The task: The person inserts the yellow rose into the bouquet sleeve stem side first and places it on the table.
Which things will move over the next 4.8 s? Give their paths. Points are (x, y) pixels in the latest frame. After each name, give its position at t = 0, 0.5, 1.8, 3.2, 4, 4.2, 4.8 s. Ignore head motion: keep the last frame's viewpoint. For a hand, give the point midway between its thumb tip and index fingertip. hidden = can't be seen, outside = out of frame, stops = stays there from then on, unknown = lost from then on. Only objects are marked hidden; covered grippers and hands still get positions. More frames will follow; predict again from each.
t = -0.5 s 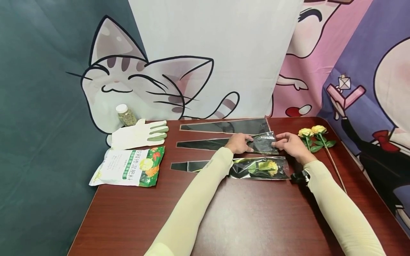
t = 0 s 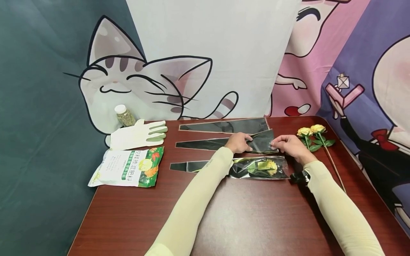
yellow rose: (307, 142) (307, 142) (307, 142) (307, 142) (310, 154) (311, 156) (309, 158)
left hand: (253, 145) (253, 145) (269, 142) stops
right hand: (272, 144) (273, 141) (271, 139) (277, 138) (306, 146) (312, 150) (311, 163)

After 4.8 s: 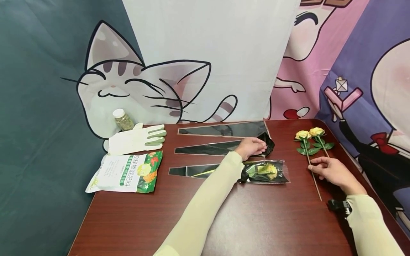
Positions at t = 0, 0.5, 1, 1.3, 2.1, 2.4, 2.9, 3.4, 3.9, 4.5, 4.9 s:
yellow rose: (309, 161) (309, 160) (305, 155) (300, 147) (295, 129) (296, 124) (298, 121) (297, 123) (296, 126) (291, 128) (287, 131)
right hand: (310, 166) (310, 171) (305, 164) (300, 156) (292, 137) (292, 132) (293, 126) (290, 128) (286, 132) (281, 135) (276, 138)

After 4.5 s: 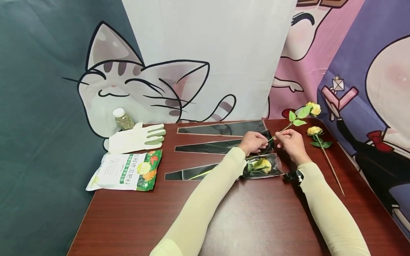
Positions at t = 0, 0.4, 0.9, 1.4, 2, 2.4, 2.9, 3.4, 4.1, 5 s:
yellow rose: (288, 127) (284, 130) (281, 130) (282, 131) (280, 132) (279, 132) (276, 134) (276, 134) (273, 136) (272, 135)

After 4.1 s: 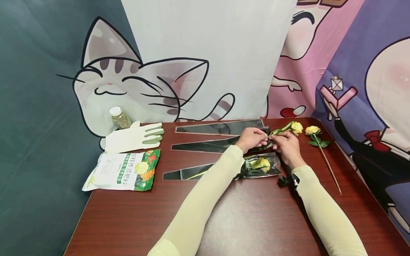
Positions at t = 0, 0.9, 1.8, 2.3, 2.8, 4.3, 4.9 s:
right hand: (274, 135) (276, 134) (270, 135) (275, 134) (275, 134) (282, 131) (282, 133)

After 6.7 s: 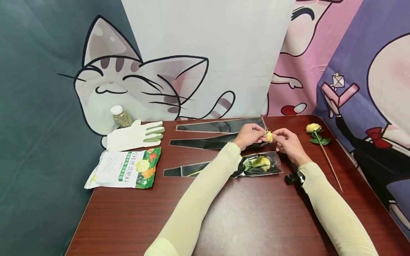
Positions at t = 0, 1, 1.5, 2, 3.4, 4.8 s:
yellow rose: (268, 137) hidden hidden hidden (242, 141) (241, 143)
yellow rose wrapped in a sleeve: (243, 166) (243, 166) (243, 166) (243, 166) (243, 166) (228, 168)
left hand: (267, 133) (269, 134) (270, 137) (266, 135) (235, 142) (227, 172)
right hand: (273, 135) (266, 139) (267, 138) (269, 136) (268, 135) (278, 157)

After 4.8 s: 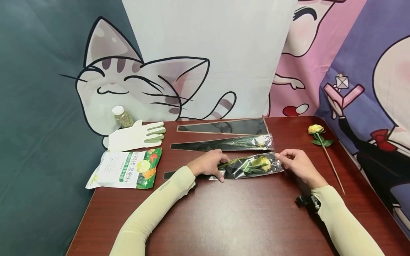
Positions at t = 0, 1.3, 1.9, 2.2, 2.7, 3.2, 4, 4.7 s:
black and clear bouquet sleeve: (225, 127) (225, 127) (225, 127) (225, 127) (233, 127) stops
left hand: (227, 173) (225, 154) (220, 131) (223, 127) (233, 122) (239, 124) (238, 129) (238, 129)
right hand: (279, 159) (273, 134) (269, 122) (266, 119) (260, 115) (259, 118) (258, 122) (259, 122)

